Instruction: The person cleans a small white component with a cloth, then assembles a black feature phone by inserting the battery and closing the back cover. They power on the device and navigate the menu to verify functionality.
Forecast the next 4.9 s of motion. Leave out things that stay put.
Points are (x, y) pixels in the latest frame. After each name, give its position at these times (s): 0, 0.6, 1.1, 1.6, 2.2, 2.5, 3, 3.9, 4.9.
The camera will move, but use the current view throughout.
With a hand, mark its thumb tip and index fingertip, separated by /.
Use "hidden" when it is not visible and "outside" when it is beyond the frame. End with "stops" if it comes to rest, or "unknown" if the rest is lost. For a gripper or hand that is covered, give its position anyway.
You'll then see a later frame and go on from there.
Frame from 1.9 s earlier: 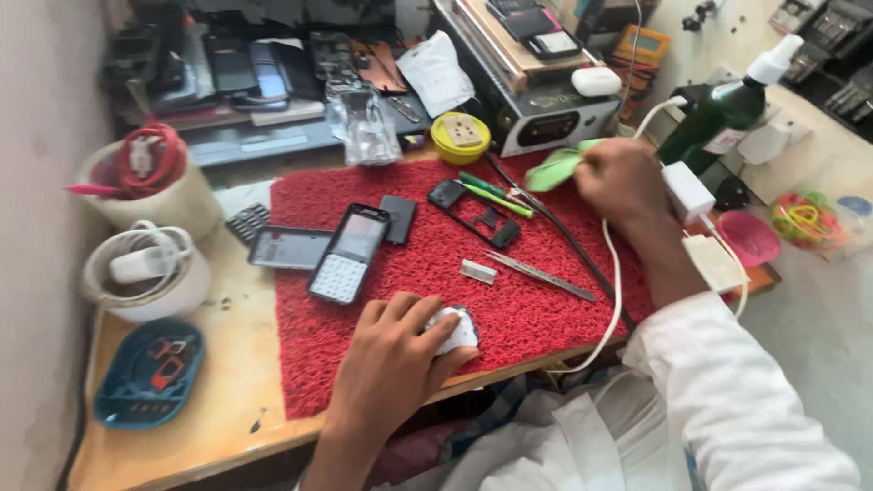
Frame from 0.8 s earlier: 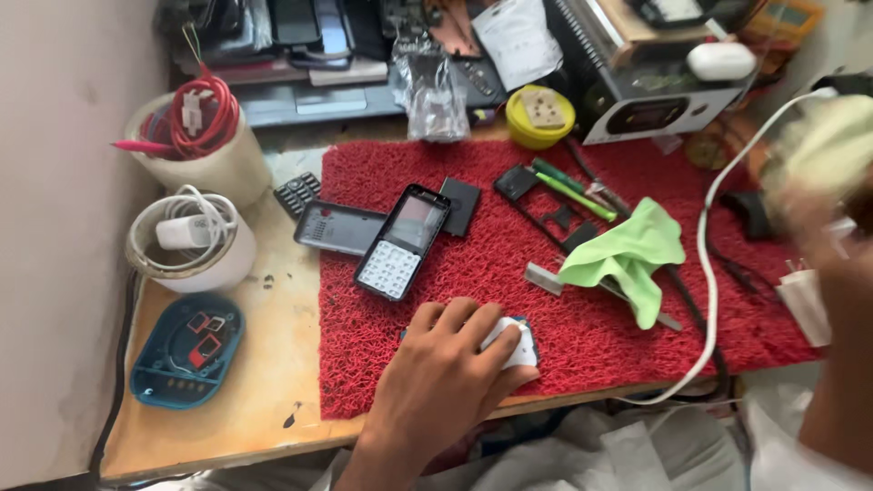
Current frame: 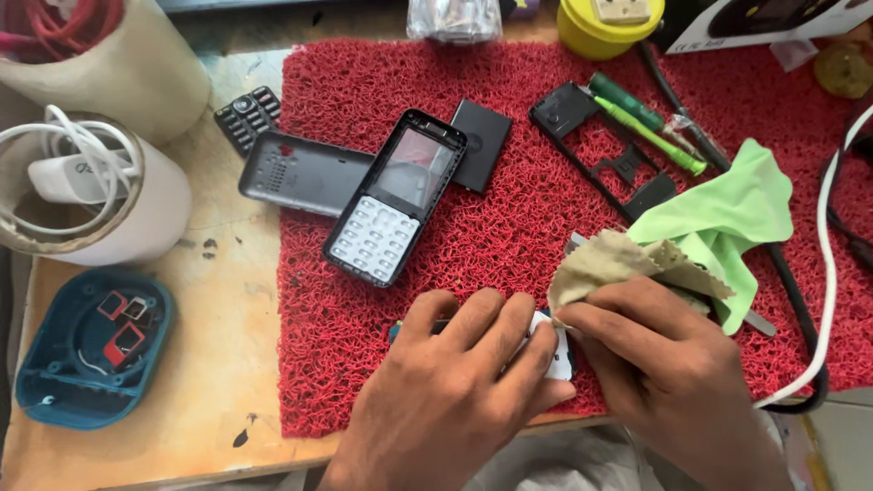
stained beige cloth: (621, 266) (614, 270) (614, 271) (601, 270) (587, 272) (589, 268) (604, 271) (588, 275) (579, 283)
left hand: (568, 391)/(543, 323) (562, 394)/(539, 331) (563, 395)/(539, 331) (564, 395)/(534, 330) (563, 397)/(538, 323) (563, 398)/(536, 314) (563, 398)/(530, 323) (558, 399)/(525, 319) (555, 400)/(518, 331)
right hand: (582, 338)/(570, 310) (579, 337)/(567, 313) (581, 345)/(576, 321) (578, 350)/(568, 326) (599, 330)/(591, 308) (610, 299)/(608, 284) (570, 349)/(563, 323) (574, 358)/(563, 327) (596, 358)/(590, 334)

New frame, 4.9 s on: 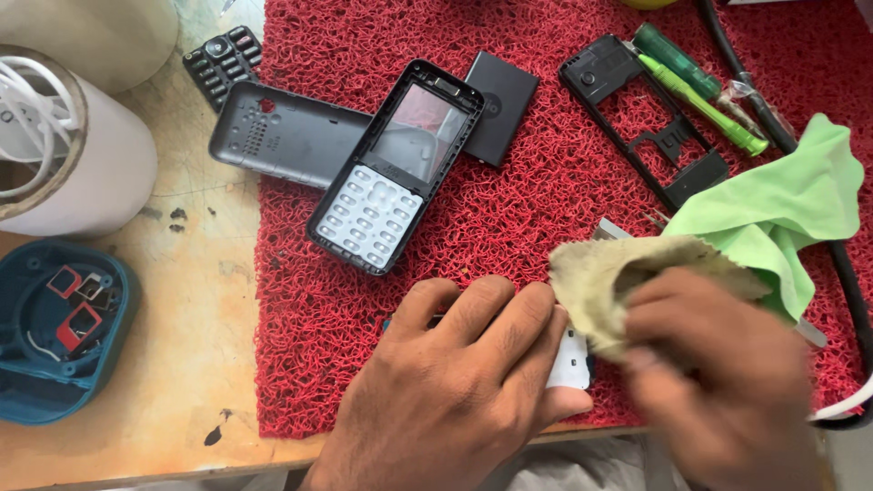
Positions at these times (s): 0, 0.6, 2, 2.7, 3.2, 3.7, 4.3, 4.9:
stained beige cloth: (634, 273) (644, 269) (646, 266) (682, 258) (754, 248) stops
phone circuit board with screen and white keypad sheet: (557, 355) (559, 357) (561, 352) (559, 348) (607, 355) hidden hidden hidden
left hand: (587, 409)/(544, 321) (588, 398)/(549, 315) (581, 395)/(547, 309) (586, 403)/(545, 314) (575, 378)/(609, 318) (604, 373)/(615, 340) (590, 370)/(613, 336) (590, 372)/(607, 337)
right hand: (631, 354)/(628, 327) (610, 355)/(603, 321) (603, 343)/(598, 312) (661, 300)/(692, 253) (605, 374)/(594, 317) (609, 388)/(616, 363) (616, 392)/(620, 367) (625, 389)/(620, 363)

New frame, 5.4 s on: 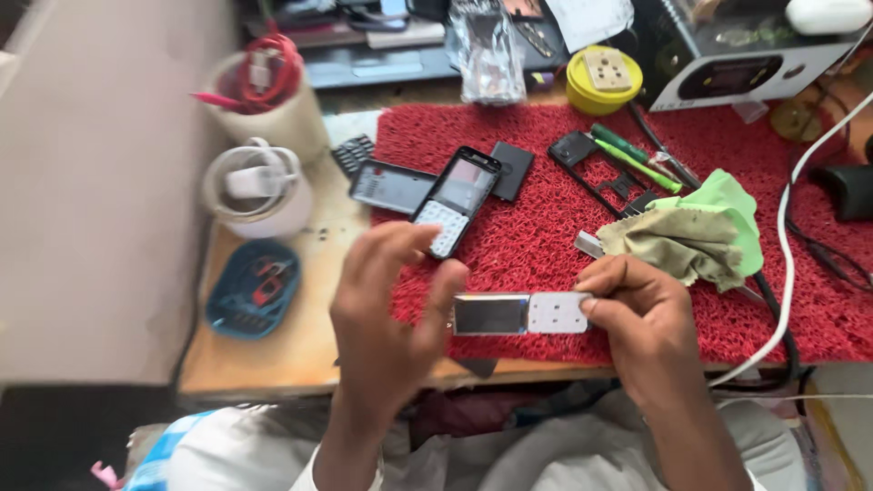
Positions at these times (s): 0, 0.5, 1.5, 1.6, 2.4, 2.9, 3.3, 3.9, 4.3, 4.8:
phone circuit board with screen and white keypad sheet: (518, 314) (510, 339) outside (553, 476) (860, 284) (749, 330) outside outside (827, 212) outside
black phone front housing with keypad: (454, 202) (454, 202) (454, 202) (454, 202) (453, 196) (455, 208) (455, 271) (465, 282) stops
left hand: (458, 264)/(433, 232) (443, 365)/(427, 309) outside/(516, 401) outside/(515, 335) (493, 260)/(395, 191) (490, 270)/(403, 198) (486, 338)/(402, 260) (484, 349)/(406, 278) (482, 347)/(401, 279) (490, 352)/(406, 284)
right hand: (586, 306)/(589, 294) (590, 326)/(589, 314) outside outside/(571, 441) (812, 365)/(852, 293) (785, 418)/(768, 337) outside outside (815, 263)/(832, 220) outside

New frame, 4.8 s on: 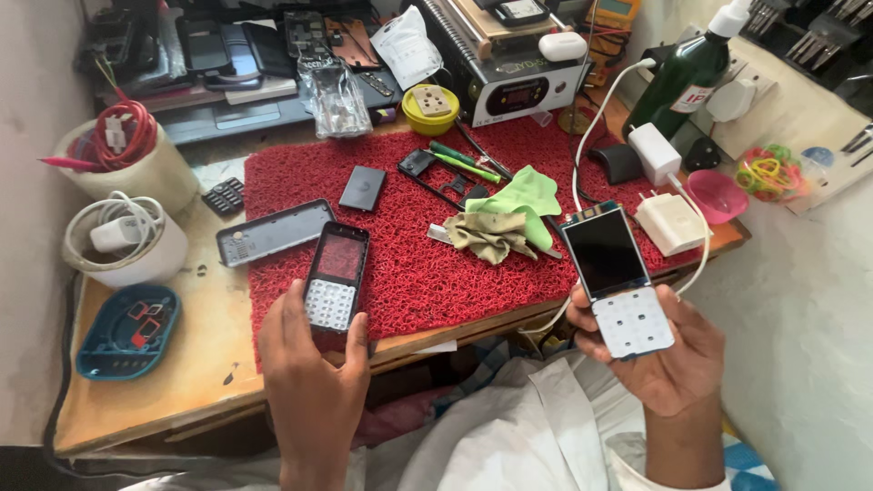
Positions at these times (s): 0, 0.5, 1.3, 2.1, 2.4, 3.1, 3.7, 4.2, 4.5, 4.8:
bright green cloth: (524, 200) (524, 200) (524, 200) (524, 200) (524, 200) (524, 200) (524, 200) (538, 228) (553, 220) (556, 197)
phone circuit board with screen and white keypad sheet: (618, 280) (535, 244) (558, 339) outside outside outside (476, 490) (633, 309) (584, 274) (572, 281)
left hand: (359, 319)/(294, 281) (364, 327)/(297, 287) (406, 319)/(345, 274) unknown
right hand: (673, 288)/(600, 284) (535, 256)/(536, 233) (612, 334)/(521, 341) outside outside outside/(372, 454) (505, 455)/(426, 436) (682, 330)/(615, 295) (626, 289)/(586, 273) (612, 289)/(567, 278)

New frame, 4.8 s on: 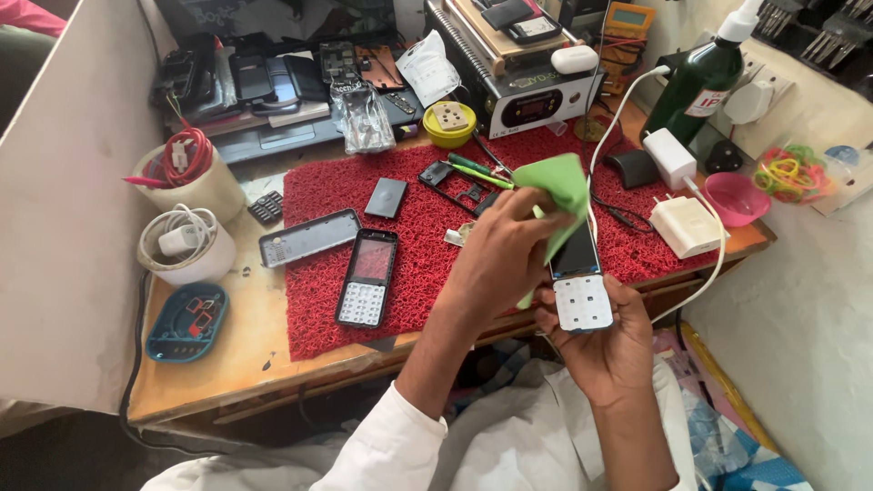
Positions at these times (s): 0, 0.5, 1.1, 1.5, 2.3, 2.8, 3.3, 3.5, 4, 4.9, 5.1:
bright green cloth: (557, 194) (492, 205) (544, 223) (536, 240) (458, 188) stops
phone circuit board with screen and white keypad sheet: (578, 273) (565, 268) (567, 256) (567, 272) (554, 275) (495, 284) (425, 292) (404, 285) (389, 287) (397, 306) (397, 308)
black phone front housing with keypad: (367, 278) (367, 278) (367, 278) (367, 278) (367, 278) (375, 272) (369, 293) (375, 302) (372, 319) (387, 318) (383, 319)
left hand: (541, 239)/(564, 219) (550, 232)/(532, 190) (545, 235)/(548, 219) (557, 239)/(547, 198) (476, 197)/(420, 141) (405, 288)/(347, 247) (361, 283)/(376, 251) (338, 290)/(381, 248) (344, 303)/(388, 263) (360, 313)/(405, 277) (356, 315)/(407, 280)
right hand: (616, 279)/(574, 270) (604, 278)/(562, 265) (593, 263)/(573, 247) (599, 266)/(558, 264) (597, 280)/(535, 268) (527, 290)/(488, 273) (437, 312)/(434, 271) (407, 322)/(409, 273) (403, 332)/(402, 282) (403, 356)/(395, 302) (410, 354)/(402, 306)

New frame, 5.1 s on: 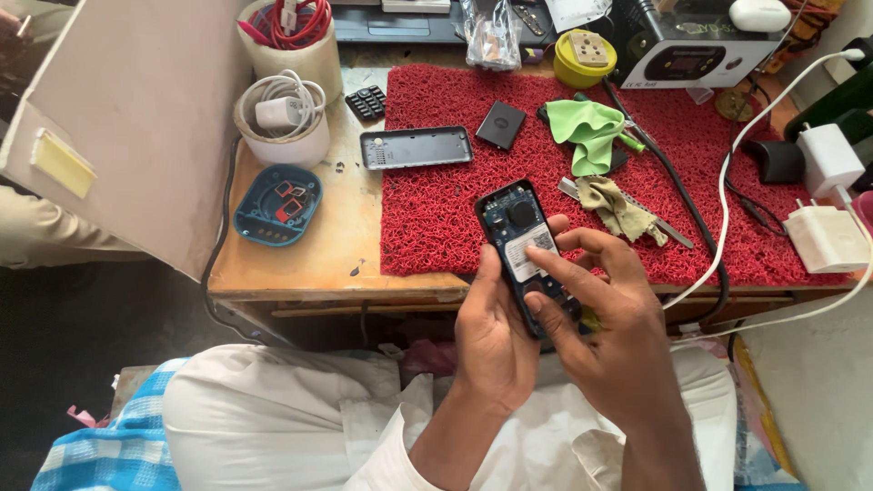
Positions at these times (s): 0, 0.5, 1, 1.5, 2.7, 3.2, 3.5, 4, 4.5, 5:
phone circuit board with screen and white keypad sheet: (527, 250) (528, 271) (539, 283) (553, 278) (557, 280) (585, 329) (578, 330) (613, 351) (593, 336) (599, 325)
black phone front housing with keypad: (522, 259) (527, 272) (542, 283) (557, 277) (563, 279) (595, 320) (588, 321) (630, 329) (607, 319) (627, 300)
left hand: (477, 247)/(540, 221) (505, 249)/(529, 232) (521, 250)/(551, 245) (540, 272)/(554, 252) (534, 278)/(552, 258) (562, 306)/(579, 293) (567, 311)/(580, 299) (602, 353)/(609, 319) (595, 347)/(592, 300) (612, 341)/(609, 294)
right hand: (531, 304)/(539, 249) (561, 327)/(546, 316) (575, 346)/(552, 331) (595, 339)/(572, 307) (576, 345)/(563, 314) (616, 313)/(609, 281) (619, 313)/(609, 288) (651, 350)/(631, 327) (643, 327)/(623, 309) (620, 311)/(615, 291)

